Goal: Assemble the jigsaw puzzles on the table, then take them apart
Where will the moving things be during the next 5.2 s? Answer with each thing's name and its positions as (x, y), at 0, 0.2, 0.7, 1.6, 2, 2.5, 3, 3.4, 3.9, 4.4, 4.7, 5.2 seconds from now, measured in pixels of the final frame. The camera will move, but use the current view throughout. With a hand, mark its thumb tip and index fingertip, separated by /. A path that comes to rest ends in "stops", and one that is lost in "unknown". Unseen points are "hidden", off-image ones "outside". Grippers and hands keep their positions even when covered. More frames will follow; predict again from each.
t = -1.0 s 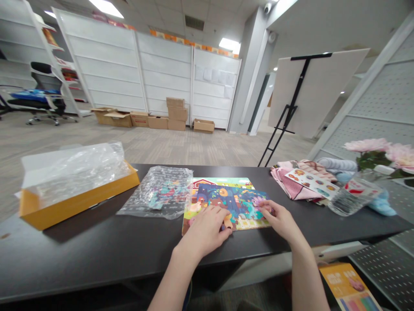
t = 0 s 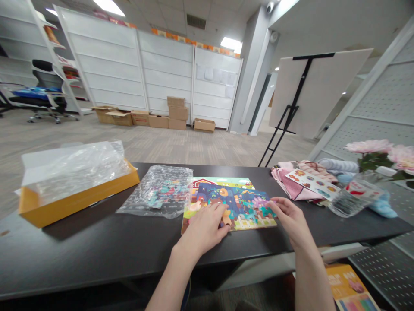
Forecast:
stack of teal and pink puzzle pieces: hidden (244, 217) (229, 219) (223, 212) (230, 214) (228, 213) (227, 215) (227, 216) (227, 217) (227, 216) (225, 216) (222, 216)
left hand: (228, 225)/(229, 210) (231, 227)/(231, 203) (232, 228)/(235, 210) (221, 217)/(225, 202) (231, 225)/(233, 204) (229, 225)/(230, 206) (226, 224)/(229, 208) (228, 226)/(229, 209) (230, 226)/(228, 210) (229, 226)/(229, 208) (227, 227)/(227, 204) (224, 225)/(225, 206)
right hand: (268, 202)/(270, 201) (248, 207)/(248, 207) (231, 207)/(234, 207) (254, 215)/(258, 213) (236, 209)/(238, 209) (263, 202)/(265, 205) (267, 207)/(271, 204) (270, 204)/(271, 204) (269, 205)/(271, 199) (253, 206)/(254, 203) (227, 216)/(229, 210) (256, 206)/(259, 204)

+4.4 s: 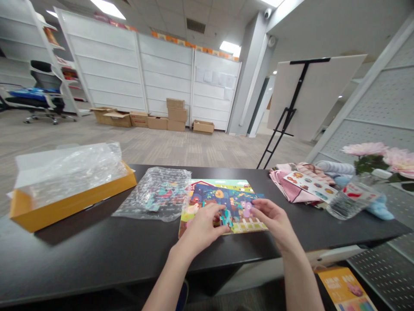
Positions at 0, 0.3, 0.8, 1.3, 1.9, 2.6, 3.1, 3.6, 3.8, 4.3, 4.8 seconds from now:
dark blue jigsaw puzzle: (230, 199) (229, 197) (228, 198) (228, 199) (228, 199) (228, 199) (228, 199) (228, 199) (228, 199) (221, 199) (221, 199)
right hand: (251, 209)/(253, 205) (225, 219)/(227, 212) (255, 208)/(257, 206) (255, 211)/(258, 211) (256, 211)/(260, 210) (255, 214)/(259, 213) (255, 213)/(261, 214) (254, 210)/(257, 208) (253, 208)/(255, 207) (258, 207)/(256, 205) (226, 216)/(228, 212)

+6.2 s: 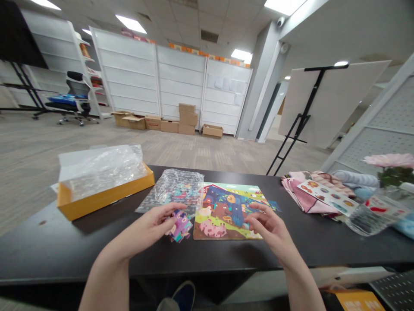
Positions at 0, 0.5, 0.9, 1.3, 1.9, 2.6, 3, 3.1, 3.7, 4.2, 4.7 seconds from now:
stack of teal and pink puzzle pieces: (180, 225) (176, 204) (173, 200) (172, 200) hidden hidden hidden hidden hidden hidden hidden
stack of blue puzzle pieces: hidden hidden hidden hidden hidden hidden (285, 217) (285, 217) (227, 212) (227, 217) (228, 218)
left hand: (180, 218)/(186, 209) (176, 202)/(176, 194) (171, 197)/(170, 193) (177, 199)/(172, 194) (173, 200)/(169, 208) (192, 209)/(189, 216) (211, 206)/(210, 213) (215, 207)/(214, 214) (230, 213)/(228, 210) (231, 223)/(231, 208) (234, 230)/(233, 213)
right hand: (250, 218)/(249, 209) (251, 218)/(248, 210) (251, 220)/(248, 213) (252, 221)/(249, 215) (280, 216)/(277, 211) (282, 217)/(282, 215) (283, 219)/(285, 214) (284, 217)/(286, 214) (256, 208)/(255, 208) (265, 212)/(265, 206) (271, 219)/(274, 211)

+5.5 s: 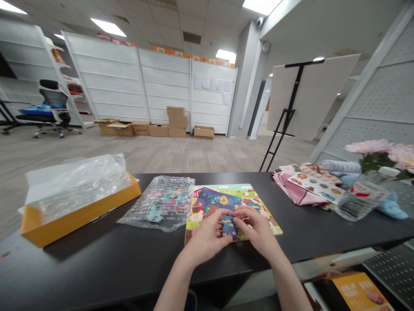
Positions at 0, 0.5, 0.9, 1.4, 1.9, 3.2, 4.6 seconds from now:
stack of blue puzzle pieces: (228, 225) (224, 224) (223, 223) (230, 218) (218, 214) (225, 219) (215, 209)
left hand: (232, 240)/(233, 217) (232, 237)/(229, 213) (233, 236)/(227, 213) (235, 227)/(229, 212) (228, 217)/(221, 206) (233, 229)/(229, 209) (221, 208)/(214, 199)
right hand: (237, 216)/(235, 216) (257, 212)/(258, 206) (257, 212)/(262, 209) (239, 222)/(238, 209) (250, 217)/(250, 209) (234, 217)/(234, 212) (246, 220)/(250, 221)

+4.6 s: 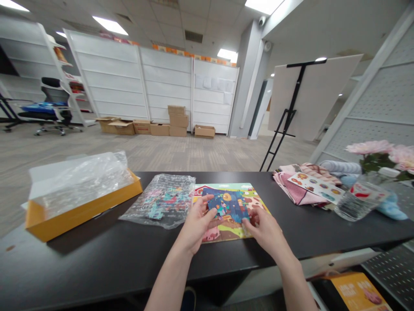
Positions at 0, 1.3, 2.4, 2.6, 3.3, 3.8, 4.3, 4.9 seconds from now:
stack of blue puzzle pieces: (215, 207) (218, 212) (207, 208) (206, 207) (211, 207) (214, 207) (215, 207) (218, 210)
left hand: (221, 206)/(214, 198) (226, 211)/(222, 202) (214, 204)/(209, 194) (213, 204)/(209, 195) (219, 211)/(212, 196) (221, 211)/(216, 198) (219, 215)/(215, 197) (218, 205)/(215, 196)
right hand: (246, 218)/(249, 219) (246, 211)/(247, 208) (235, 221)/(239, 221) (236, 221)/(240, 221) (244, 211)/(243, 209) (243, 209)/(247, 214) (250, 207)/(252, 208) (233, 213)/(230, 207)

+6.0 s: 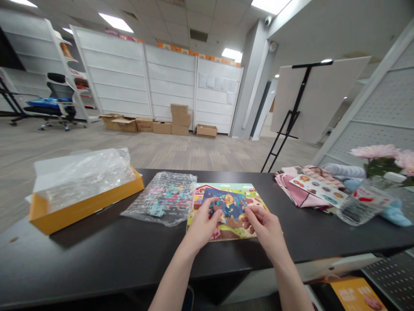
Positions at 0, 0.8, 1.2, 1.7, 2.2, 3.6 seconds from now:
bubble wrap bag of puzzle pieces: (164, 198) (164, 198) (164, 198) (162, 197) (162, 198) (162, 206)
stack of blue puzzle pieces: (217, 210) (166, 229) (171, 217) (163, 207) hidden hidden
left hand: (222, 210)/(220, 199) (172, 228)/(176, 210) (173, 216)/(172, 199) (161, 206)/(163, 196) (172, 206)/(176, 195) (169, 195)/(173, 191)
right hand: (244, 210)/(244, 214) (238, 213)/(237, 218) (235, 214)/(234, 217) (182, 227)/(172, 213) (180, 231)/(169, 216) (176, 249)/(167, 232)

